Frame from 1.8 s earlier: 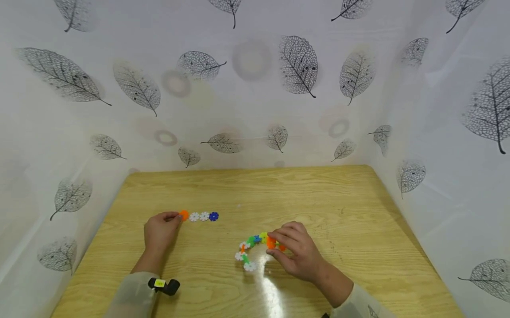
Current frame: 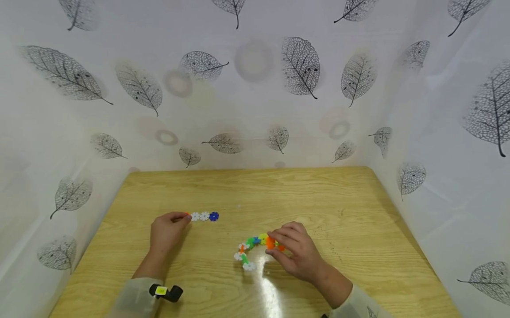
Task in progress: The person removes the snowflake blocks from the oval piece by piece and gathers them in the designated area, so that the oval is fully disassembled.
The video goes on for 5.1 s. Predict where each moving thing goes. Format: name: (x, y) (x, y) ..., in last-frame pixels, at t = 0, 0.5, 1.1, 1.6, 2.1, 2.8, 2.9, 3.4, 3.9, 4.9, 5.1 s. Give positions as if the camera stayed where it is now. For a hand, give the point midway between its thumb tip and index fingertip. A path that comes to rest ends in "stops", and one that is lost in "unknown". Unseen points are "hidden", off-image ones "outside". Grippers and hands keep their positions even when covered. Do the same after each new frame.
multicolored snowflake block chain: (255, 241) (254, 241) (254, 241) (254, 241) (256, 240) (255, 240) (254, 239) (254, 237) (255, 236) (264, 231) (264, 232)
orange snowflake block: (270, 242) (270, 242) (268, 244) (266, 246) (265, 247) (261, 249) (261, 249) (258, 245) (257, 244) (227, 226) (223, 225)
left hand: (188, 217) (206, 218) (225, 229) (242, 240) (258, 249) (259, 252) (258, 251) (253, 248) (252, 248) (222, 228) (219, 227)
right hand: (267, 245) (267, 245) (265, 247) (264, 250) (262, 251) (259, 253) (259, 252) (262, 252) (262, 251) (276, 243) (275, 244)

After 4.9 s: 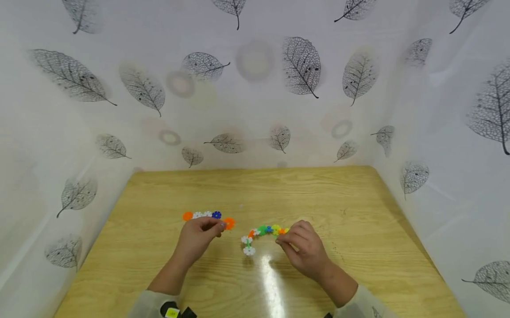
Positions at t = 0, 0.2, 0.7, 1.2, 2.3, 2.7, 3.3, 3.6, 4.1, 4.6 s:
orange snowflake block: (229, 224) (224, 224) (219, 226) stops
left hand: (224, 227) (221, 226) (214, 226) (212, 226) (210, 225) (212, 224) (227, 229) (234, 232) (248, 237) (258, 241)

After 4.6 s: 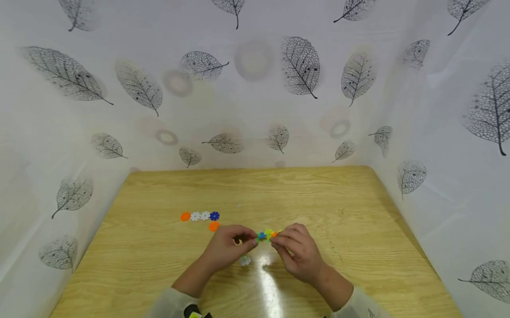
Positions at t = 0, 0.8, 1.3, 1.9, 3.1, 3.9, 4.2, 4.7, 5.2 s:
green snowflake block: hidden hidden (265, 243) (263, 244) (247, 235) (233, 229) (228, 229) (219, 229) (209, 228)
left hand: (257, 242) (264, 246) (261, 246) (260, 246) (246, 237) (228, 230) (224, 231) (214, 230) (205, 228)

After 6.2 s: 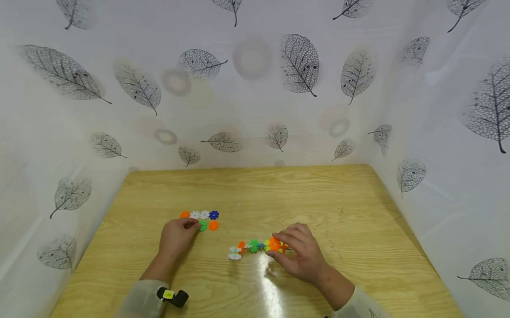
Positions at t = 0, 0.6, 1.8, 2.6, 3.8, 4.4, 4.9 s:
multicolored snowflake block chain: (254, 246) (254, 246) (254, 248) (255, 249) (272, 250) (269, 246) (256, 238)
orange snowflake block: (274, 244) (273, 243) (272, 246) (272, 246) (265, 247) (264, 246) (259, 245)
left hand: (198, 224) (198, 224) (201, 226) (226, 230) (260, 249) (258, 248) (254, 246)

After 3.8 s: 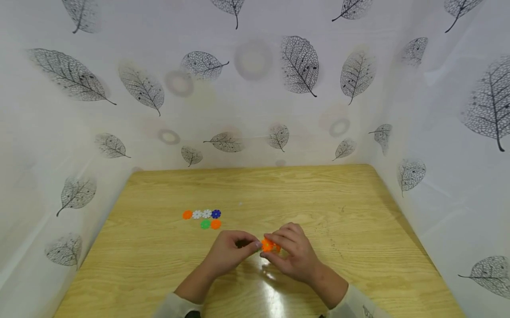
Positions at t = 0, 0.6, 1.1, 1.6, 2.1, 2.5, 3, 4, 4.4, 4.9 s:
multicolored snowflake block chain: (273, 247) (269, 244) (257, 236) (256, 236) (254, 240) (269, 229) (269, 229) (266, 233) (264, 234) (261, 232)
orange snowflake block: (266, 245) (265, 243) (260, 241) (260, 242) (236, 230) (219, 222) (206, 219) (195, 223) stops
right hand: (262, 248) (264, 246) (266, 246) (268, 247) (276, 243) (291, 237) (291, 238) (288, 241) (285, 241) (282, 238)

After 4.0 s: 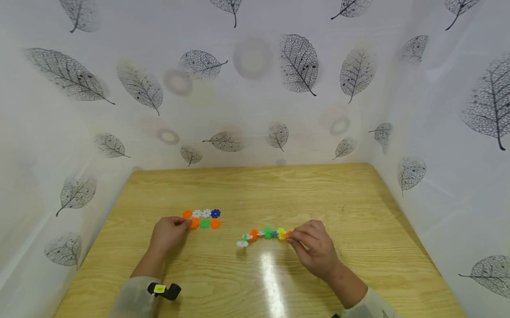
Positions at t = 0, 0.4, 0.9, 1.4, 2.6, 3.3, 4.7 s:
multicolored snowflake block chain: (265, 233) (263, 233) (260, 232) (256, 225) (262, 222) (261, 224) (263, 218)
orange snowflake block: (289, 235) (287, 234) (284, 232) (276, 221) (268, 217) (261, 217) (226, 214)
left hand: (188, 225) (188, 225) (187, 224) (196, 216) (265, 219) (258, 219) (222, 214)
right hand: (287, 241) (284, 241) (281, 238) (276, 224) (269, 220) (264, 222) (272, 220)

